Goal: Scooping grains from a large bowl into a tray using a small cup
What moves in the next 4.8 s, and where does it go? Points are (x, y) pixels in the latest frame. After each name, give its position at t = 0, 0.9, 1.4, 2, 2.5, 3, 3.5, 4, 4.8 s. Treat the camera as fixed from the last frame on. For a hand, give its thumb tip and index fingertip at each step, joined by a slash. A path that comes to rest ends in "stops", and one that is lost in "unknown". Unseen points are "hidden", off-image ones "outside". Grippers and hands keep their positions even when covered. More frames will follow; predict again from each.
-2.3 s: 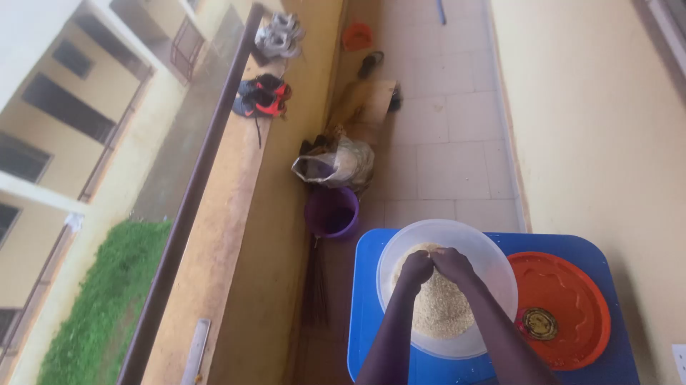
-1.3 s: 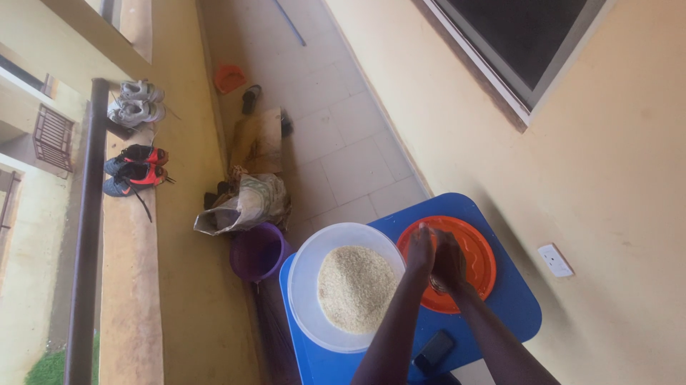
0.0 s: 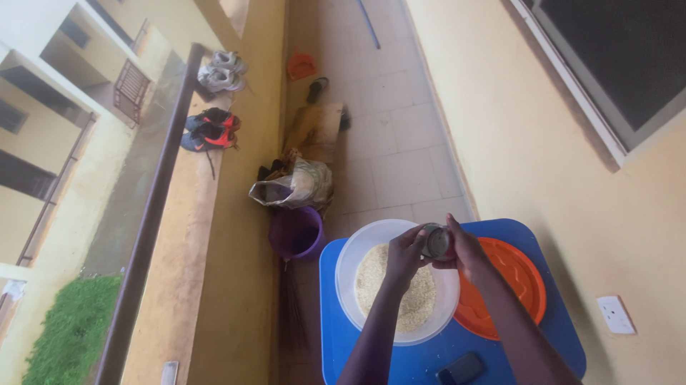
small red tin cup: (434, 242) (392, 253) (398, 256) (401, 260) (400, 258) (376, 254) (380, 252) (379, 264) (387, 268)
left hand: (426, 228)/(429, 224) (406, 267)/(380, 238) (413, 270)/(393, 239) (411, 284)/(389, 246) (409, 279)/(388, 245) (377, 256)/(380, 258) (367, 251)/(387, 252) (380, 261)/(391, 264) (404, 287)/(378, 264)
right hand: (445, 214)/(437, 233) (414, 229)/(404, 242) (411, 232)/(391, 254) (407, 241)/(400, 250) (411, 241)/(402, 251) (406, 246)/(412, 236) (372, 270)/(386, 239) (368, 282)/(383, 249) (402, 253)/(407, 250)

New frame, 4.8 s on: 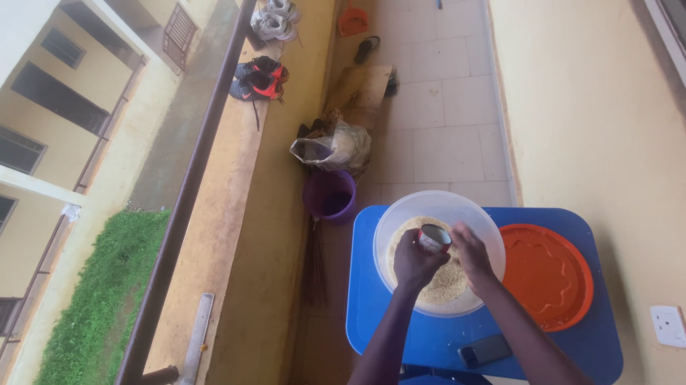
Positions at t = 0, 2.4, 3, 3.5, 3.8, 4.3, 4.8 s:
small red tin cup: (433, 240) (443, 236) (441, 245) (432, 239) (442, 237) (480, 227) (566, 245)
left hand: (449, 260)/(424, 234) (399, 243)/(390, 244) (401, 216)/(414, 218) (405, 214)/(424, 215) (416, 210)/(435, 213) (460, 200)/(482, 203) (552, 212)/(575, 222)
right hand: (452, 227)/(455, 225) (437, 245)/(456, 233) (433, 237)/(436, 236) (440, 231)/(438, 233) (446, 235)/(444, 233) (489, 230)/(485, 229) (574, 251)/(568, 250)

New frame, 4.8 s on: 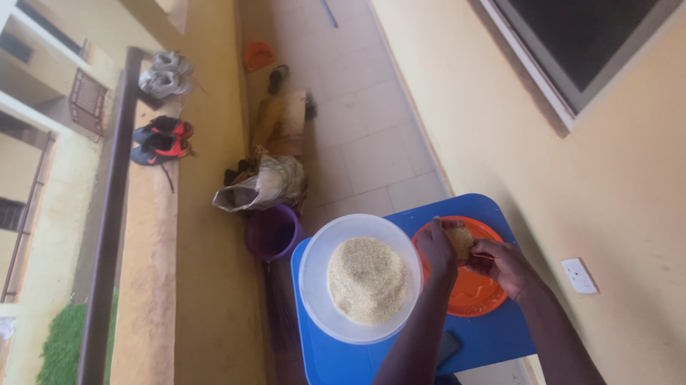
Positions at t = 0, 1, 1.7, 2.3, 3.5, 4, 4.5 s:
small red tin cup: (461, 245) (467, 265) (469, 260) (418, 234) (356, 241) (367, 252) (366, 257)
left hand: (439, 220)/(459, 224) (452, 258)/(448, 251) (466, 246)/(437, 245) (437, 245)/(402, 211) (332, 248)/(333, 245) (360, 269)/(363, 272) (325, 241)/(333, 244)
right hand: (471, 248)/(468, 246) (469, 247)/(473, 265) (473, 239)/(480, 256) (425, 224)/(428, 229) (359, 252)/(362, 233) (360, 264)/(376, 249) (357, 249)/(366, 250)

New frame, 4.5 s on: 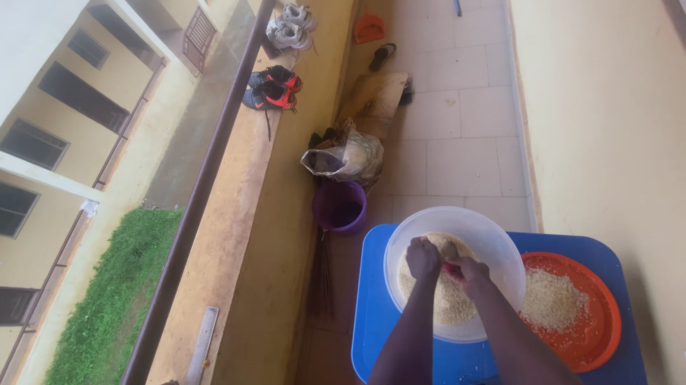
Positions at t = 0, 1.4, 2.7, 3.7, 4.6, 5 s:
small red tin cup: (452, 267) (498, 237) (592, 301) (554, 253) (465, 258) (466, 253)
left hand: (421, 238)/(425, 244) (479, 206)/(504, 207) (538, 278)/(530, 288) (533, 224)/(559, 227) (418, 237)/(416, 240) (421, 247)/(420, 246)
right hand: (446, 257)/(454, 260) (505, 215)/(495, 228) (591, 318)/(594, 300) (560, 241)/(559, 244) (456, 256)/(484, 260) (454, 261)/(491, 259)

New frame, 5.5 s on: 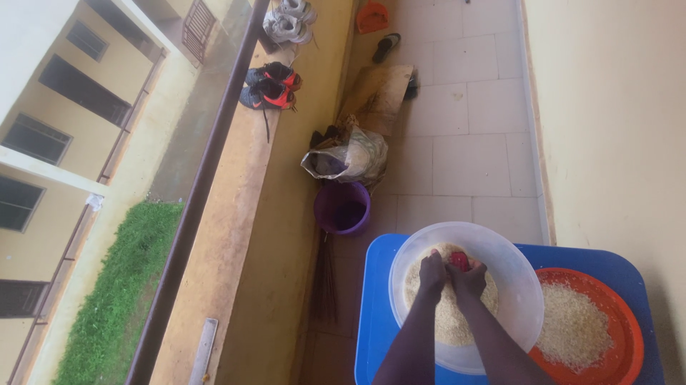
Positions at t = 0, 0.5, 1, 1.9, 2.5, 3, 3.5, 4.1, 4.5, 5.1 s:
small red tin cup: (458, 263) (455, 278) (465, 282) (590, 291) (623, 319) (627, 314) (630, 317) (603, 293) (471, 263) (470, 285)
left hand: (434, 253)/(437, 262) (423, 243)/(448, 246) (442, 251)/(465, 254) (571, 252)/(601, 257) (610, 274)/(625, 288) (589, 299)/(584, 307) (579, 300)/(578, 303) (583, 264)/(604, 264) (441, 251)/(450, 252) (426, 295)/(432, 289)
right hand: (449, 262)/(465, 264) (458, 270)/(456, 272) (471, 274)/(470, 277) (594, 280)/(589, 285) (634, 306)/(624, 314) (612, 333)/(643, 314) (623, 343)/(640, 320) (612, 292)/(606, 289) (466, 261)/(478, 258) (465, 298)/(484, 282)

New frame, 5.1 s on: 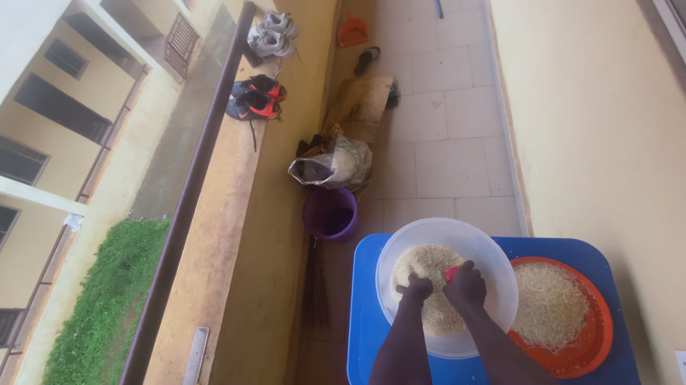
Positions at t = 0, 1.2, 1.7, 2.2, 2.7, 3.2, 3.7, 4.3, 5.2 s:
small red tin cup: (453, 275) (449, 267) (474, 246) (553, 256) (577, 285) (589, 294) (595, 293) (489, 256) (455, 277)
left hand: (414, 290)/(419, 284) (429, 242)/(449, 241) (454, 223)/(477, 220) (539, 228)/(564, 229) (573, 261)/(583, 266) (534, 275)/(527, 290) (570, 274)/(570, 283) (469, 226)/(488, 229) (432, 288)/(421, 279)
right hand: (450, 287)/(466, 272) (455, 266)/(455, 269) (481, 242)/(476, 250) (560, 248)/(557, 256) (588, 278)/(587, 284) (587, 322)/(600, 298) (577, 304)/(614, 295) (493, 243)/(498, 245) (455, 290)/(459, 275)

